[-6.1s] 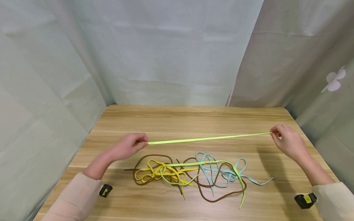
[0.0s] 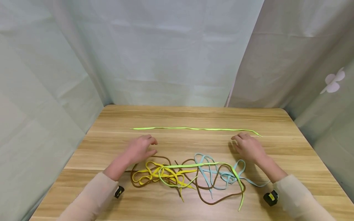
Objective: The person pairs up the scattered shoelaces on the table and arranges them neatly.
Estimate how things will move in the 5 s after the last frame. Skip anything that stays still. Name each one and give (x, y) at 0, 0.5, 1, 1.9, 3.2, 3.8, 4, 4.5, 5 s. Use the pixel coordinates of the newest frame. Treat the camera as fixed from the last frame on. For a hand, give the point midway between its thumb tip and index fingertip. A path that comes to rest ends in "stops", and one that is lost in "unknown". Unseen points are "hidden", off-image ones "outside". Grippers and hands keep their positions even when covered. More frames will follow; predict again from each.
neon green shoelace: (200, 165) (200, 165) (200, 165) (195, 165) (190, 152) (191, 147) (191, 146) (189, 144) (189, 144)
left hand: (150, 149) (158, 161) (158, 171) (160, 165) (144, 152) (128, 149) (123, 148) (113, 146) (109, 147)
right hand: (228, 142) (221, 146) (214, 151) (197, 164) (212, 153) (226, 147) (232, 145) (246, 143) (254, 142)

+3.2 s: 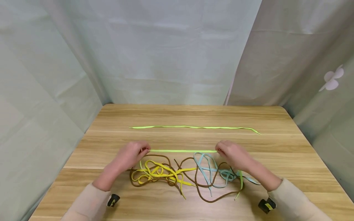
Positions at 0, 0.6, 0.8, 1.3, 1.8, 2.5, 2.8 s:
neon green shoelace: (189, 151) (190, 146) (190, 144) (188, 142) (188, 142) (189, 139) (190, 138)
left hand: (143, 151) (127, 148) (122, 147) (112, 146) (108, 146) (112, 142) (114, 139)
right hand: (211, 151) (225, 145) (231, 143) (245, 141) (253, 140) (254, 138) (254, 136)

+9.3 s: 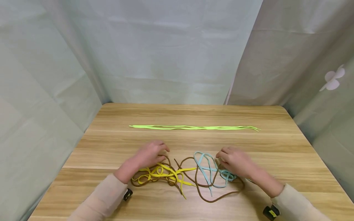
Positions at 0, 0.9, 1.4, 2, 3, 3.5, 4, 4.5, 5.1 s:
brown shoelace: (231, 193) (231, 193) (231, 193) (227, 193) (227, 196) (226, 171) (221, 154) (211, 150) (204, 145)
left hand: (162, 156) (173, 164) (172, 161) (168, 153) (148, 151) (136, 148) (123, 146) (113, 144) (101, 143)
right hand: (213, 161) (202, 167) (196, 167) (185, 170) (196, 163) (209, 161) (221, 158) (231, 156) (245, 149)

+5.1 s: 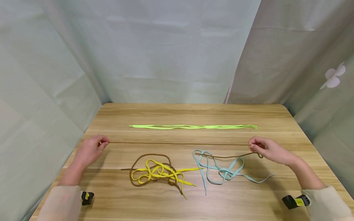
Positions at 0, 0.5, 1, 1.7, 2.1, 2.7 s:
brown shoelace: (204, 144) (198, 140) (195, 136) (192, 134) (190, 132) (191, 131)
left hand: (101, 143) (93, 138) (90, 136) (85, 134) (85, 133) (89, 130)
right hand: (245, 148) (252, 143) (260, 138) (274, 136) (280, 132) (282, 133)

